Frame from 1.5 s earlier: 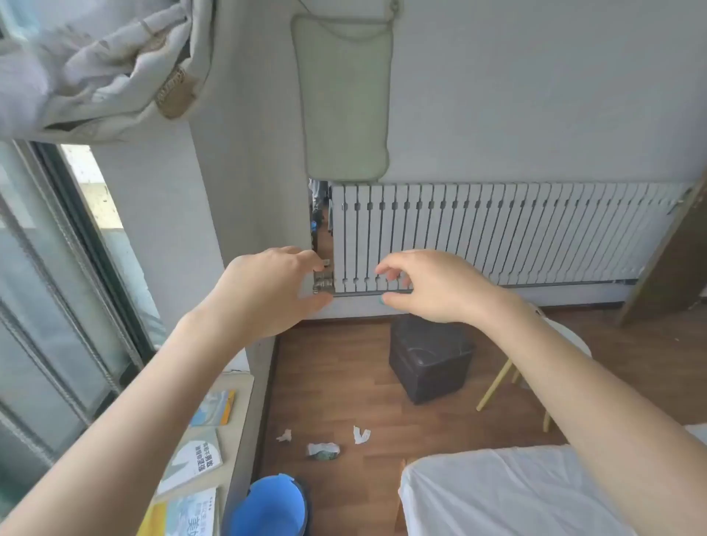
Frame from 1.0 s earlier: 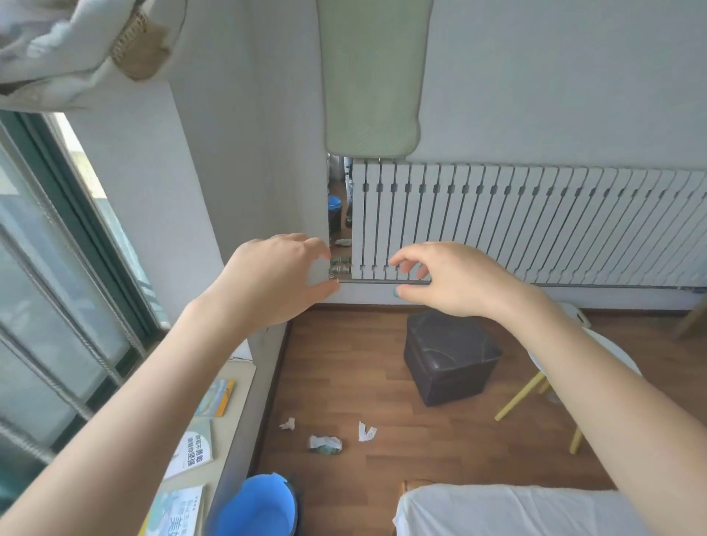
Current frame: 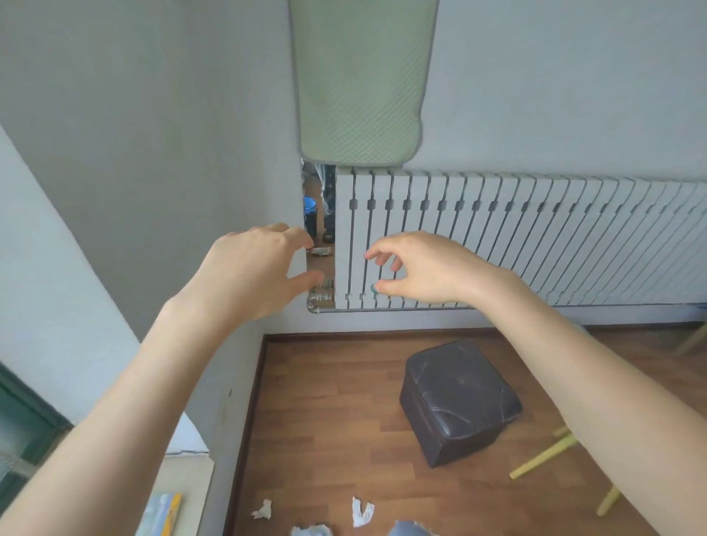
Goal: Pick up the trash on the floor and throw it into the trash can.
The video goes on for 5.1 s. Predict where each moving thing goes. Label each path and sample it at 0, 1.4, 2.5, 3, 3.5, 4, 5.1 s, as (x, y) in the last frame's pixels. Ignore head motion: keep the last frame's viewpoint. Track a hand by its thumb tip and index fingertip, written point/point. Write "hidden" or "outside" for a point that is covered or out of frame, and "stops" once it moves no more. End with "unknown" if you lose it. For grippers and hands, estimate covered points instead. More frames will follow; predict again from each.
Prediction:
left hand: (326, 265)/(315, 233) (366, 264)/(333, 259) (342, 465)/(320, 476) (336, 497)/(322, 513) (332, 518)/(319, 534) (329, 529)/outside outside
right hand: (373, 284)/(363, 255) (370, 275)/(345, 270) (353, 451)/(334, 444) (359, 477)/(343, 465) (362, 498)/(346, 488) (363, 513)/(345, 504) (358, 507)/(358, 509)

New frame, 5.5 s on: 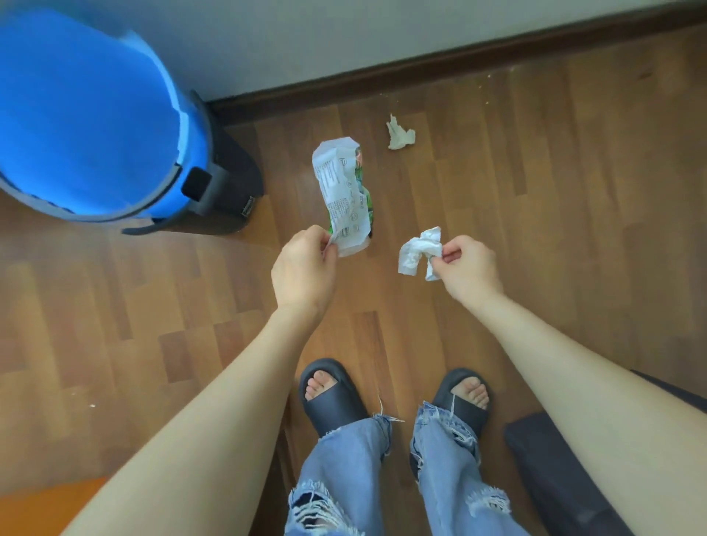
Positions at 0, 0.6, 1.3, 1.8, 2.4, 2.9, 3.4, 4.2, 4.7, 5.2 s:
white and green printed wrapper: (344, 196) (214, 168) (118, 158) (153, 157) stops
C-shaped crumpled white tissue: (421, 253) (363, 178) (216, 151) (196, 165) stops
small crumpled white tissue: (399, 135) (399, 135) (399, 135) (399, 135) (399, 135) (399, 135) (396, 134) (399, 148) (378, 103) (94, 41)
left hand: (327, 243)/(328, 246) (120, 238)/(133, 253) outside (40, 183)/(55, 171) (282, 123)/(277, 107) (340, 157)/(331, 150) (343, 177)/(339, 164) (344, 171)/(334, 160) (308, 153)/(294, 139) (83, 120)/(79, 110)
right hand: (436, 256)/(438, 256) (354, 163)/(356, 160) (91, 113)/(95, 108) (161, 119)/(173, 98) (382, 112)/(382, 90) (414, 139)/(424, 121) (394, 144)/(405, 130) (398, 159)/(403, 156) (378, 128)/(388, 122) (133, 84)/(159, 79)

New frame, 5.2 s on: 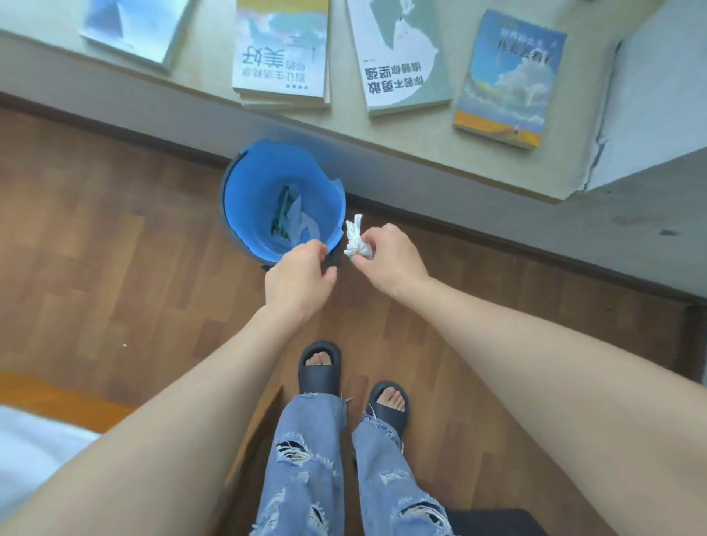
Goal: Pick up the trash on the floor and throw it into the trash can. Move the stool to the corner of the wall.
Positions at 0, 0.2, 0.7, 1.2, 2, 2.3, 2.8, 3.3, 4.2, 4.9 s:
small crumpled white tissue: (357, 240) (315, 218) (231, 208) (231, 208) hidden hidden hidden hidden hidden hidden
left hand: (330, 261)/(322, 246) (292, 250)/(286, 235) (264, 247)/(258, 234) (272, 232)/(266, 204) unknown
right hand: (355, 252)/(362, 246) (317, 232)/(326, 223) (298, 233)/(308, 209) (314, 228)/(319, 201) unknown

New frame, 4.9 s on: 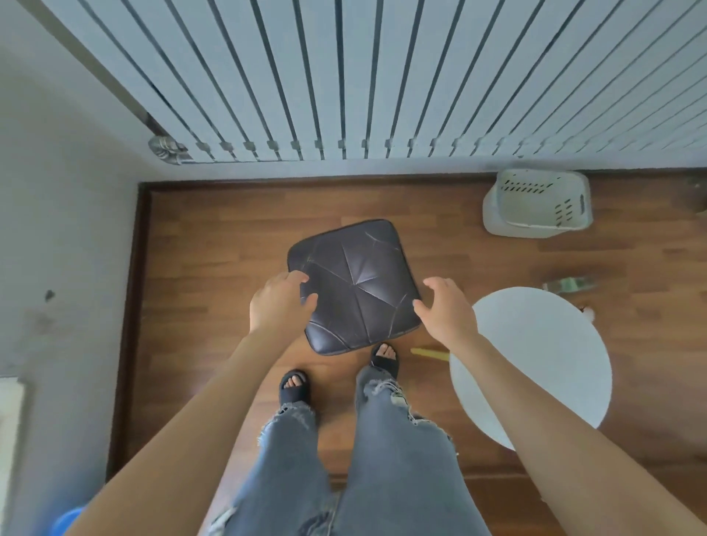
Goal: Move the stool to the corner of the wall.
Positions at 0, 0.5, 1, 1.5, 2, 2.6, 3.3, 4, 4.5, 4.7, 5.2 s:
dark leather cube stool: (355, 285) (355, 285) (353, 296) (358, 300) (358, 297) (297, 284) (228, 264) (193, 244) (183, 239) (178, 235) (156, 218)
left hand: (312, 290)/(305, 276) (332, 298)/(321, 290) (328, 305)/(302, 295) (331, 305)/(292, 307) (325, 307)/(298, 315) (260, 298)/(234, 305) (182, 282)/(159, 289) (148, 262)/(128, 269) (138, 255)/(117, 261) (135, 252)/(115, 258) (115, 233)/(95, 234)
right hand: (417, 297)/(425, 278) (413, 290)/(427, 278) (392, 291)/(418, 272) (384, 292)/(410, 277) (379, 292)/(403, 278) (316, 283)/(342, 269) (236, 263)/(263, 251) (199, 241)/(227, 230) (188, 234)/(216, 225) (185, 231)/(216, 220) (166, 219)/(201, 211)

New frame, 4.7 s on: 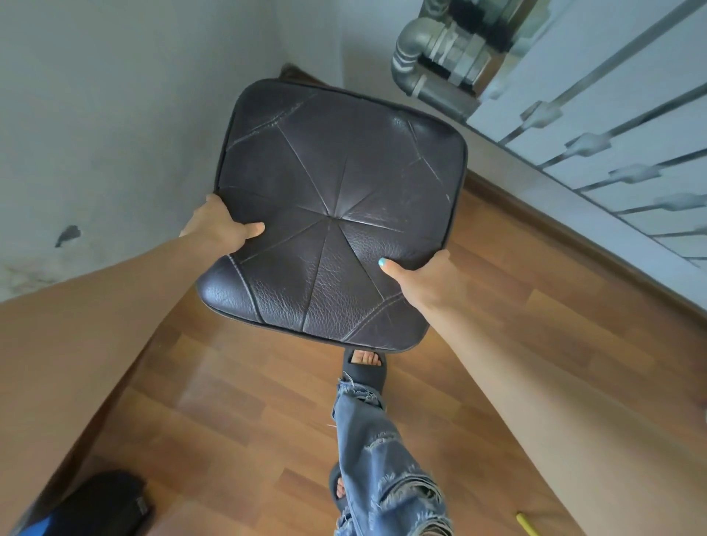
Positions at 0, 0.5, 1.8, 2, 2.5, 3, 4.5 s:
dark leather cube stool: (333, 216) (325, 175) stops
left hand: (262, 225)/(218, 207) (245, 169)/(205, 145) (236, 236)/(226, 186) (225, 239)/(222, 183) (105, 296)/(115, 156) unknown
right hand: (384, 256)/(436, 255) (365, 213)/(419, 221) (342, 272)/(375, 244) (324, 255)/(365, 201) (331, 319)/(395, 195) unknown

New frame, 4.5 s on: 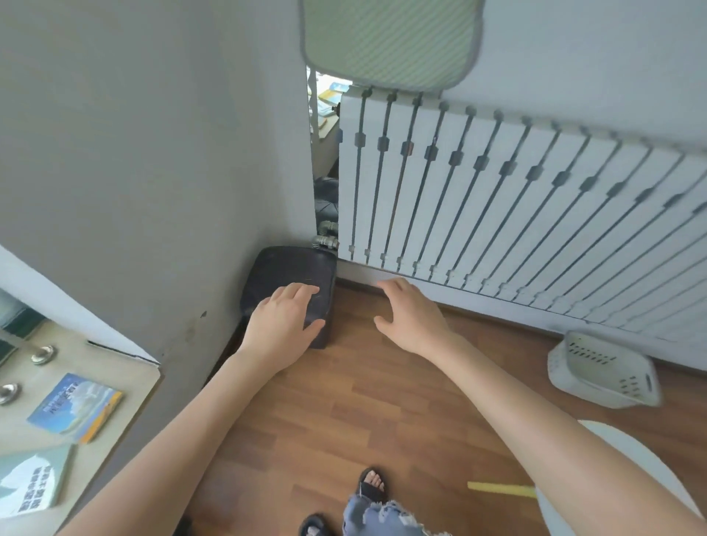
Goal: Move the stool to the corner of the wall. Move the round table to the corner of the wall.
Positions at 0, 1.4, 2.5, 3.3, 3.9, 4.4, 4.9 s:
round white table with yellow legs: (619, 492) (619, 492) (619, 492) (623, 510) (602, 513) (533, 472) (424, 428)
left hand: (321, 317)/(315, 285) (663, 443)/(667, 406) (590, 470)/(572, 437) (580, 487)/(544, 435) (554, 492)/(515, 447) (489, 457)/(447, 411) (384, 425)/(344, 391)
right hand: (376, 312)/(376, 277) outside outside outside outside (592, 530)/(619, 518) (478, 471)/(496, 447)

